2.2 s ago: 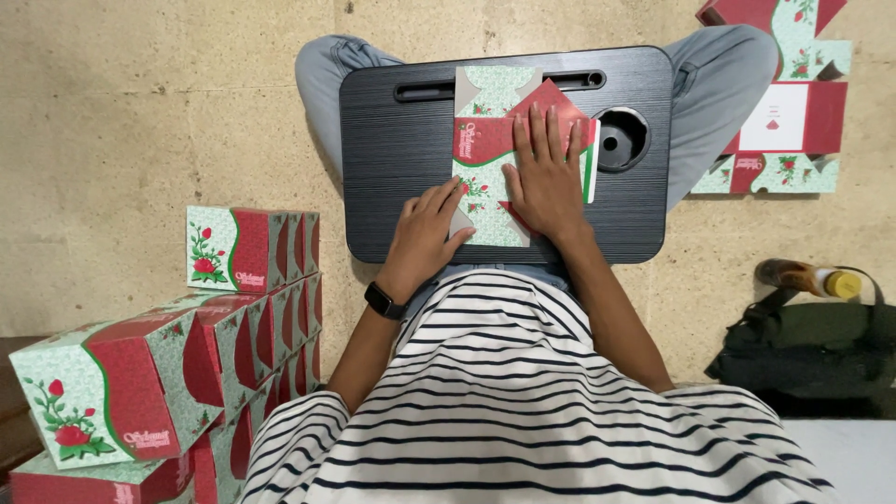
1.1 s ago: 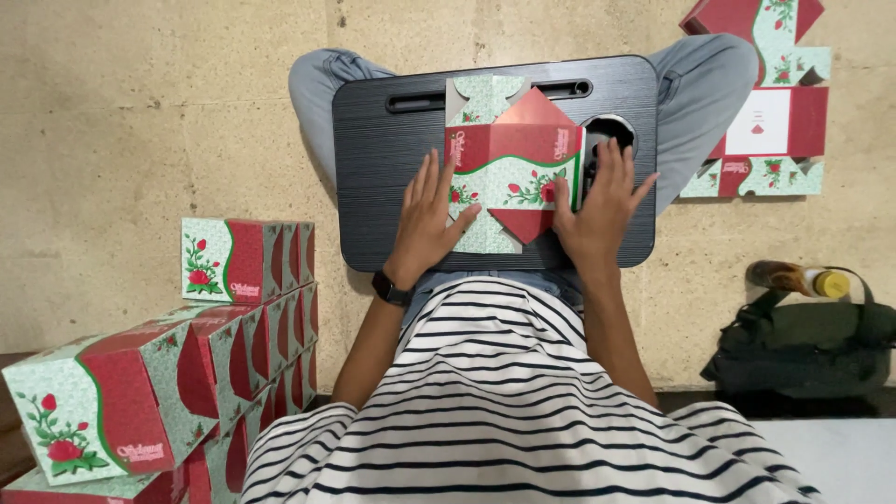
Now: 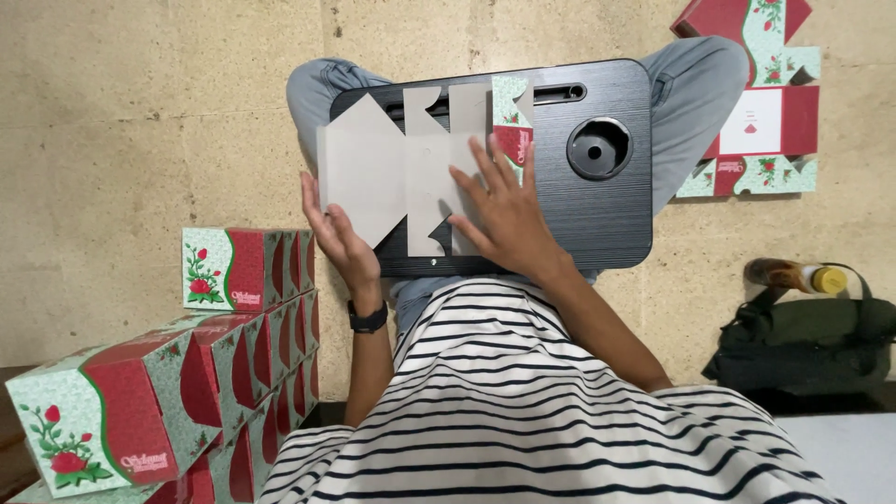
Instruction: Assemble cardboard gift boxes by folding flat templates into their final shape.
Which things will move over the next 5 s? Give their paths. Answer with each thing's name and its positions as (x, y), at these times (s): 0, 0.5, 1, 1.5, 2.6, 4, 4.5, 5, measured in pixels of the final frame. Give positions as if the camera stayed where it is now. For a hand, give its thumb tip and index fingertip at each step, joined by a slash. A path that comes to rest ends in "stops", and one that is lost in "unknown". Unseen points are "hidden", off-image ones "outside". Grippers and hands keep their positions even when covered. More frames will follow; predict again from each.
red and green floral cardboard box template: (431, 171) (430, 172) (425, 175) (411, 182) (418, 186) (437, 175) stops
left hand: (327, 205)/(301, 174) (477, 217)/(469, 172) (453, 222)/(445, 189) (504, 229)/(497, 175) (514, 215)/(507, 158) (549, 208)/(537, 151) (477, 193)/(473, 174) (473, 201)/(463, 155)
right hand: (445, 218)/(446, 169) (492, 182)/(520, 133) (551, 176)/(565, 117) (516, 149)/(530, 113) (515, 174)/(511, 144) (507, 113)/(524, 70) (507, 120)/(506, 98) (495, 179)/(494, 155)

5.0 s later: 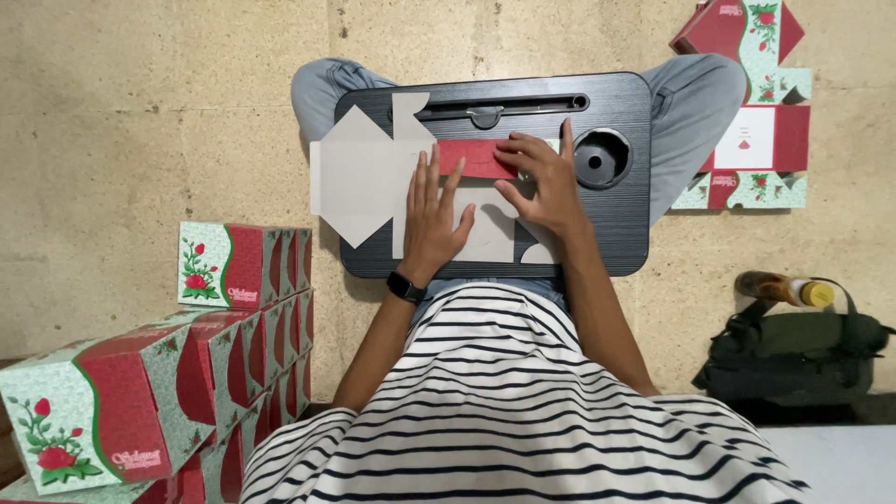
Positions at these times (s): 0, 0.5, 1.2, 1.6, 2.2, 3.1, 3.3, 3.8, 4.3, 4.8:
left hand: (472, 204)/(463, 159) (473, 197)/(468, 159) (470, 192)/(464, 154) (472, 191)/(465, 154) (426, 139)/(403, 94) (443, 174)/(416, 139) (453, 174)/(427, 145) (454, 173)/(428, 146) (387, 156)/(365, 103) (384, 165)/(353, 118)
right hand: (495, 183)/(494, 159) (474, 190)/(474, 149) (474, 180)/(494, 141) (478, 178)/(512, 139) (480, 179)/(505, 137) (480, 180)/(490, 139) stops

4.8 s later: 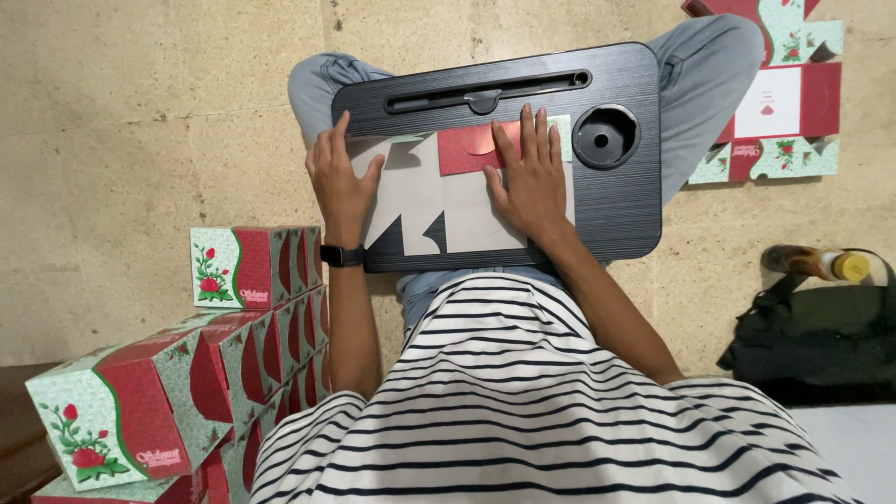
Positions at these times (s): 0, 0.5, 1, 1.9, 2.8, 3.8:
left hand: (381, 157)/(346, 111) (399, 164)/(369, 155) (399, 163)/(375, 141) (397, 168)/(388, 138) (428, 268)/(428, 206) (426, 200)/(387, 155)

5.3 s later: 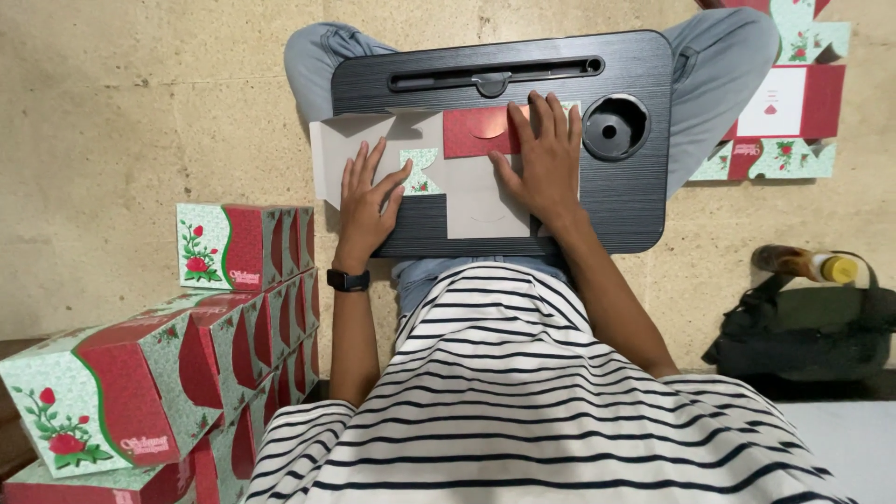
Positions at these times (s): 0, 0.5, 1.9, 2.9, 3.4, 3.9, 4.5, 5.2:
left hand: (402, 185)/(413, 165) (403, 189)/(413, 165) (361, 172)/(351, 167) (358, 181)/(341, 183) (336, 185)/(339, 177) (324, 189)/(341, 182) (369, 183)/(340, 172) (336, 181)/(294, 166)
right hand: (492, 151)/(511, 104) (484, 193)/(476, 163) (382, 199)/(389, 186) (379, 193)/(384, 184) (377, 193)/(384, 183) (376, 192)/(382, 182) (383, 189)/(387, 184) (392, 193)/(387, 189)

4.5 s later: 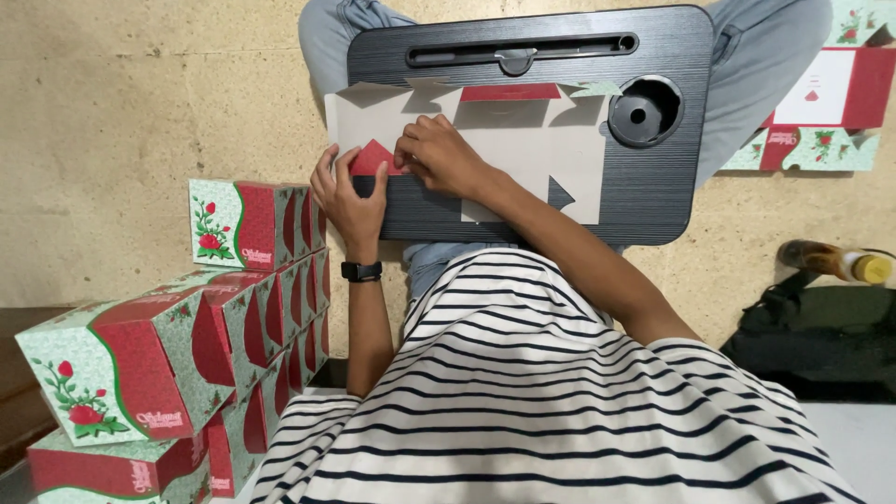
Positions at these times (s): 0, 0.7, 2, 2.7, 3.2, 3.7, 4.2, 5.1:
left hand: (386, 163)/(358, 151) (353, 161)/(310, 144) (430, 181)/(458, 174) (487, 163)/(449, 157) (488, 163)/(451, 154) (488, 162)/(451, 153) (492, 185)/(528, 171) (541, 203)/(548, 173)
right hand: (401, 170)/(405, 165) (410, 174)/(405, 170) (528, 204)/(519, 188) (525, 159)/(539, 120) (513, 172)/(548, 113) (540, 173)/(555, 125) (546, 172)/(543, 141) (556, 171)/(548, 137)

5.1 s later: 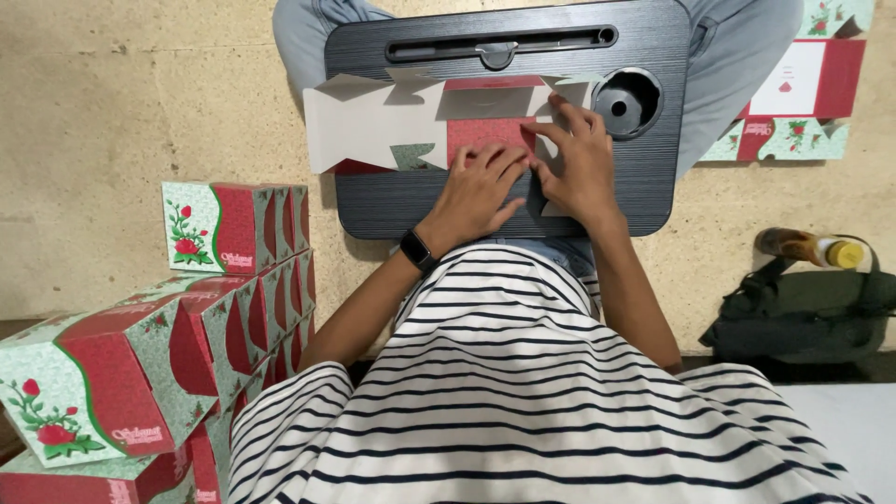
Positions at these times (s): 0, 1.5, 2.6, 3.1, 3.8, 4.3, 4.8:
left hand: (523, 196)/(530, 166) (568, 187)/(559, 174) (552, 160)/(561, 153) (540, 160)/(551, 151) (546, 161)/(556, 153) (548, 162)/(558, 152) (551, 149)/(549, 143)
right hand: (538, 164)/(528, 130) (603, 146)/(586, 123) (618, 136)/(646, 117) (689, 313)/(760, 280) (716, 461)/(816, 433) (590, 195)/(599, 181) (581, 138)/(594, 135)

